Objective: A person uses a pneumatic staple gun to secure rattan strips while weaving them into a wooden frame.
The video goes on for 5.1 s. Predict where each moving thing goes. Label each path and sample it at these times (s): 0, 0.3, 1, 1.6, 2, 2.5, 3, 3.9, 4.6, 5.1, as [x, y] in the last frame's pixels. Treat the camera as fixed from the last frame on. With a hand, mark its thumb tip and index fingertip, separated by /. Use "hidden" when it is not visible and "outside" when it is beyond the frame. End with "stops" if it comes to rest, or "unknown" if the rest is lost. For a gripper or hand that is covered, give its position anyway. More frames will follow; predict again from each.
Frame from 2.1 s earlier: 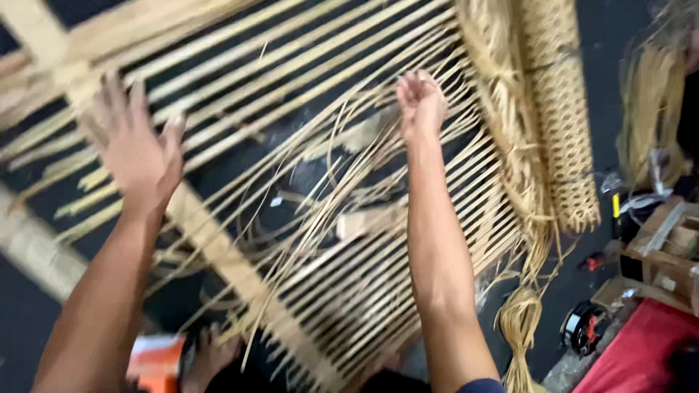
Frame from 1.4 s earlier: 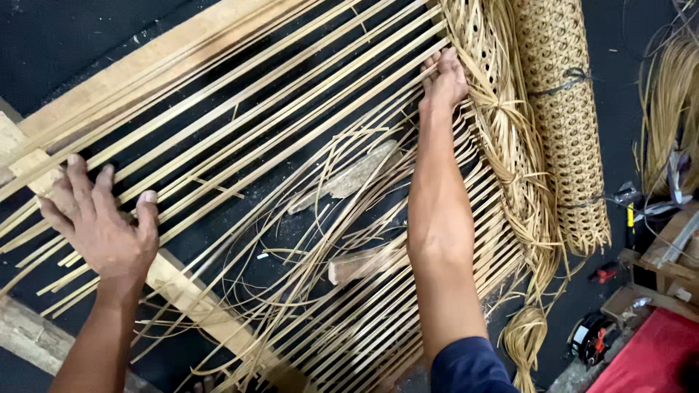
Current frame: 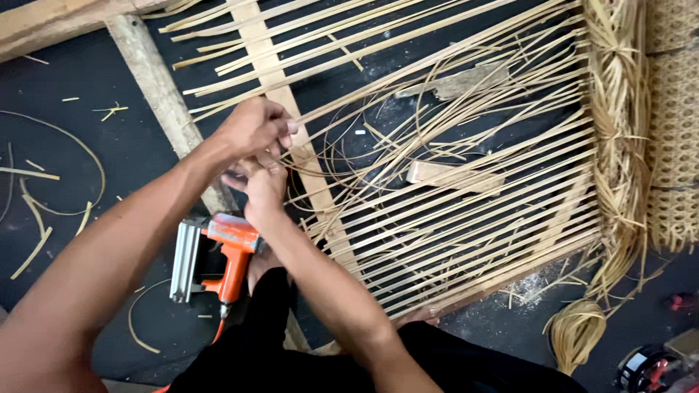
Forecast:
small rattan spacer comb: [321, 227] [321, 227] [298, 151] [281, 93] [284, 90] [283, 92] [283, 93] [317, 85] stops
pair of long rattan strips: [426, 64] [417, 64] [405, 52] [399, 48] [393, 48] [392, 47] [397, 47] [411, 51] [411, 51] [406, 53]
left hand: [293, 132]/[297, 138] [282, 114]/[284, 121] [272, 109]/[276, 116] [263, 102]/[262, 114] [264, 102]/[268, 113] [263, 103]/[269, 112] [262, 105]/[270, 110] [272, 104]/[276, 107] stops
right hand: [242, 154]/[242, 144] [327, 191]/[331, 191] [265, 251]/[273, 247] [294, 82]/[285, 85] [292, 81]/[281, 60] [290, 79]/[285, 59] [293, 87]/[283, 62] [241, 274]/[258, 273] [228, 248]/[261, 226] [224, 261]/[255, 256]

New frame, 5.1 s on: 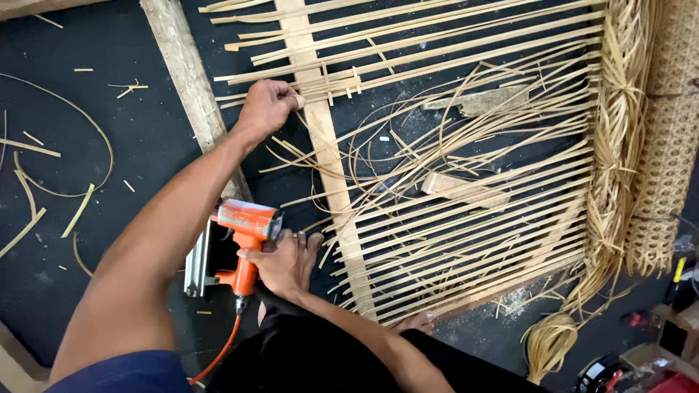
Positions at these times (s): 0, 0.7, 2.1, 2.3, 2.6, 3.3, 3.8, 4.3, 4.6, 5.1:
orange pneumatic staple gun: [242, 240] [283, 225] [339, 119] [336, 114] [333, 117] [345, 126] [338, 133] [267, 235] [258, 240] [269, 234]
left hand: [299, 104]/[301, 105] [296, 104]/[300, 106] [294, 101]/[293, 111] [293, 102]/[292, 112] [296, 107]/[298, 110] [293, 103]/[294, 113] [297, 110]/[300, 110] [255, 105]/[235, 109] [355, 44]/[349, 3] [381, 20]/outside
right hand: [241, 259]/[271, 255] [299, 226]/[288, 226] [324, 101]/[325, 93] [317, 97]/[318, 124] [311, 95]/[316, 130] [331, 109]/[328, 108] [319, 119]/[319, 145] [255, 238]/[263, 236] [266, 268]/[253, 238] [593, 63]/[596, 56]

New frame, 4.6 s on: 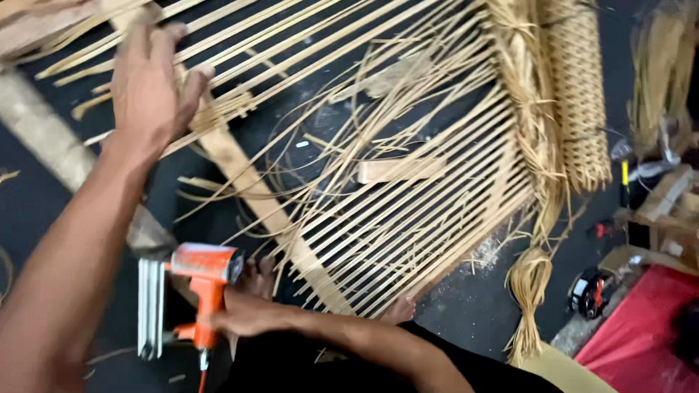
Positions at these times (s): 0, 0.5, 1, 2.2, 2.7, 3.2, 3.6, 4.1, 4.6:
orange pneumatic staple gun: [199, 289] [211, 277] stops
small rattan spacer comb: [233, 106] [233, 106] [233, 106] [233, 106] [233, 106] [216, 115] [223, 117] [211, 109] [216, 136]
pair of long rattan strips: hidden hidden hidden [368, 86] [348, 90] [330, 71] [326, 74] stops
left hand: [205, 67]/[179, 26] [231, 32]/outside [247, 27]/[196, 0] [289, 151]/[292, 145] [246, 173]/[255, 172] [208, 154]/[204, 169] [210, 155]/[209, 165] [202, 156]/[210, 166] [207, 154]/[210, 160]
right hand: [202, 321]/[187, 291] [474, 10]/[474, 3] [475, 7]/outside [264, 181]/[262, 182] [241, 209]/[240, 204] [216, 125]/[196, 100] [219, 125]/[213, 102] [191, 103]/[200, 94] [213, 133]/[212, 129]

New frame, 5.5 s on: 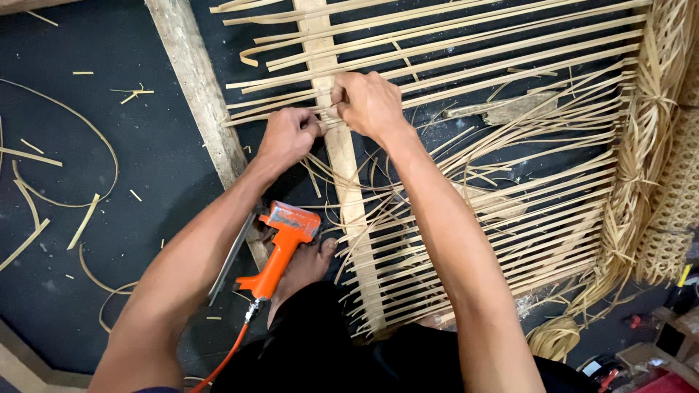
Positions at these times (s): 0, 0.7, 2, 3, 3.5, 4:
orange pneumatic staple gun: [281, 240] [281, 240] [281, 240] [281, 240] [275, 241] [376, 199]
small rattan spacer comb: [331, 112] [329, 113] [326, 111] [418, 194] stops
right hand: [340, 104]/[340, 106] [336, 110]/[338, 104] [334, 109]/[341, 103] [278, 264]/[290, 246] [271, 265]/[305, 237] [361, 200]/[371, 200]

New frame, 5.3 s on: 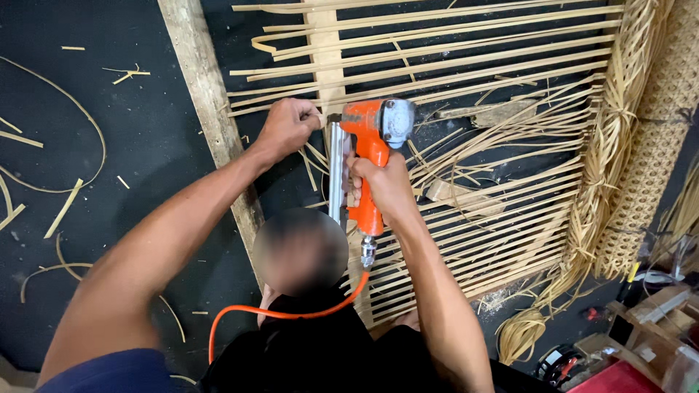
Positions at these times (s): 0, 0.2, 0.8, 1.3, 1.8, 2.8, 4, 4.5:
orange pneumatic staple gun: [368, 153] [373, 158] [367, 168] [356, 169] [271, 240] stops
pair of long rattan strips: hidden hidden hidden hidden hidden hidden [495, 142] [477, 127]
left hand: [322, 121]/[323, 123] [322, 122]/[321, 124] [319, 122]/[318, 125] [314, 123]/[314, 126] [310, 103]/[305, 85] [415, 79]/[391, 36] [432, 126]/[428, 123] [356, 154]/[355, 162]
right hand: [349, 163]/[349, 163] [359, 167]/[362, 169] [353, 178]/[355, 179] [336, 174]/[338, 177] [264, 261]/[254, 251] [583, 95]/[589, 93] [412, 167]/[410, 170] [373, 188]/[380, 178]

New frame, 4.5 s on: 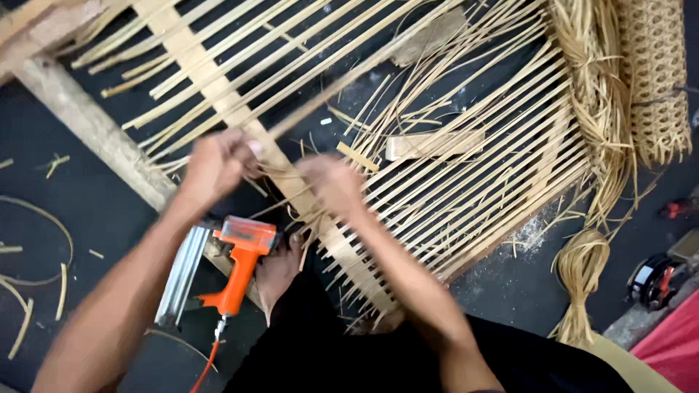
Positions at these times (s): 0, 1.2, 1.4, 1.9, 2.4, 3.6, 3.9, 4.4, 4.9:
small rattan spacer comb: [357, 157] [247, 133] [244, 132] [240, 132] [238, 131] [241, 131] [240, 129] [243, 123] [296, 198]
pair of long rattan strips: [364, 69] [360, 57] [358, 55] [355, 55] [350, 54] [351, 63] [353, 63] [360, 62] [351, 65]
left hand: [251, 150]/[259, 158] [242, 149]/[242, 157] [242, 149]/[242, 156] [241, 149]/[242, 157] [237, 149]/[238, 158] [240, 149]/[233, 158] [237, 149]/[239, 154] [229, 154]/[242, 153] [243, 146]/[246, 146]
right hand: [302, 175]/[305, 162] [249, 128]/[253, 127] [247, 124]/[252, 124] [245, 121]/[246, 120] [243, 121]/[247, 121] [252, 119]/[248, 119] [254, 117]/[248, 118] [250, 108]/[248, 104] [282, 238]/[289, 232]

